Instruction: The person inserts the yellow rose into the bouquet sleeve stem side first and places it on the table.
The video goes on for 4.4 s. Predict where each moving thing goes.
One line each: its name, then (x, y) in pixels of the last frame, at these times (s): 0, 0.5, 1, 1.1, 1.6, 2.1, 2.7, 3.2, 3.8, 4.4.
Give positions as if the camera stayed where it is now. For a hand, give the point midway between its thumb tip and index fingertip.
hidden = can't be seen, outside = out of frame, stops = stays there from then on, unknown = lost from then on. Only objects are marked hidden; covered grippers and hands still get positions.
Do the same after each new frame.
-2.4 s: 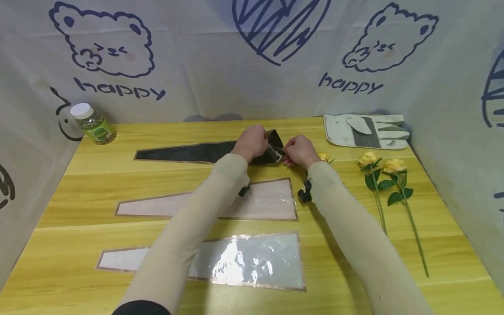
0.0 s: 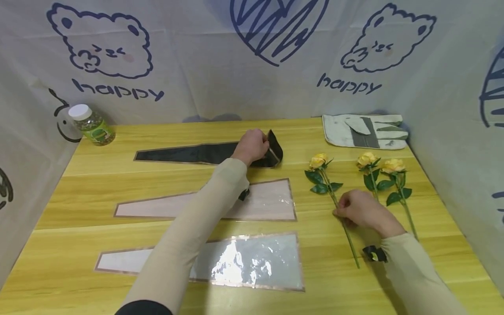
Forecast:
yellow rose: (332, 192) (336, 191) (339, 164) (338, 161) (332, 133) (332, 111) (331, 111) (320, 117) (318, 120) (312, 126)
right hand: (330, 211) (332, 209) (331, 188) (331, 183) (317, 157) (311, 136) (309, 125) (298, 131) (296, 134) (291, 138)

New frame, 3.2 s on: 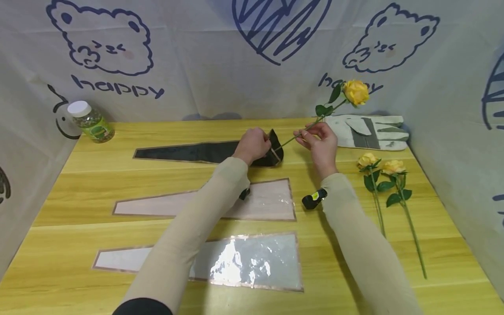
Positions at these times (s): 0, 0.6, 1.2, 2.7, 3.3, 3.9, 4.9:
yellow rose: (321, 117) (319, 120) (313, 126) (308, 135) (309, 137) (308, 137) (298, 136)
left hand: (267, 148) (269, 143) (271, 143) (275, 141) (273, 143) (273, 143) (275, 139)
right hand: (299, 130) (297, 134) (291, 138) (300, 134) (309, 135) (312, 133) (303, 133)

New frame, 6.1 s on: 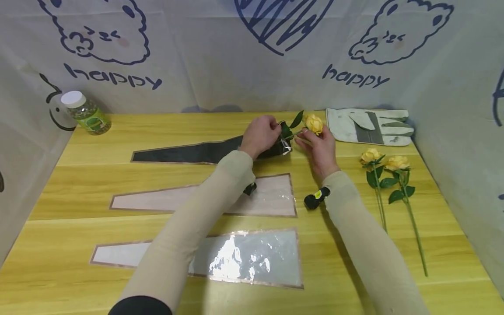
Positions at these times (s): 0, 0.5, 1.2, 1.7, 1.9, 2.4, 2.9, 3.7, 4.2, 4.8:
yellow rose: (295, 134) (294, 135) (292, 138) (292, 134) (290, 135) (288, 138) (288, 138) (290, 139) (288, 140) (283, 142)
right hand: (301, 127) (305, 126) (302, 129) (296, 131) (293, 133) (290, 135) (291, 136) (291, 138) (289, 139) (285, 142)

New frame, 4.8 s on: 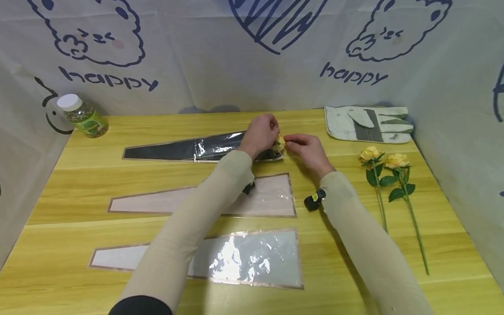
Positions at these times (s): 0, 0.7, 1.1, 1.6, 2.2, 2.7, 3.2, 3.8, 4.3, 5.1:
yellow rose: (280, 143) (273, 148) (248, 146) stops
pink bouquet sleeve: (243, 202) (243, 202) (243, 202) (243, 202) (243, 202) (243, 202) (243, 202) (243, 202) (243, 202) (225, 203)
right hand: (283, 141) (279, 142) (282, 143) (276, 146) (280, 148) (281, 146) (290, 146) (296, 174) (293, 189) (286, 191)

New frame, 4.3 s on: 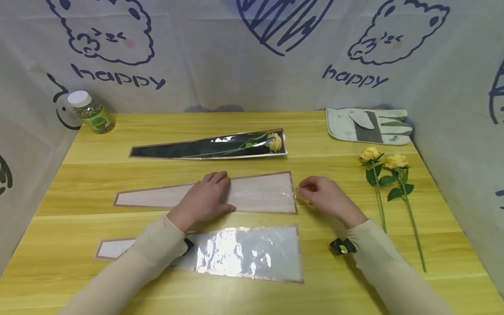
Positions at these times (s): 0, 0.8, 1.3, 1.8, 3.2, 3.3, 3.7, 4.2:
pink bouquet sleeve: (235, 193) (233, 194) (232, 193) (238, 193) (210, 191) (210, 191) (205, 191) (196, 192)

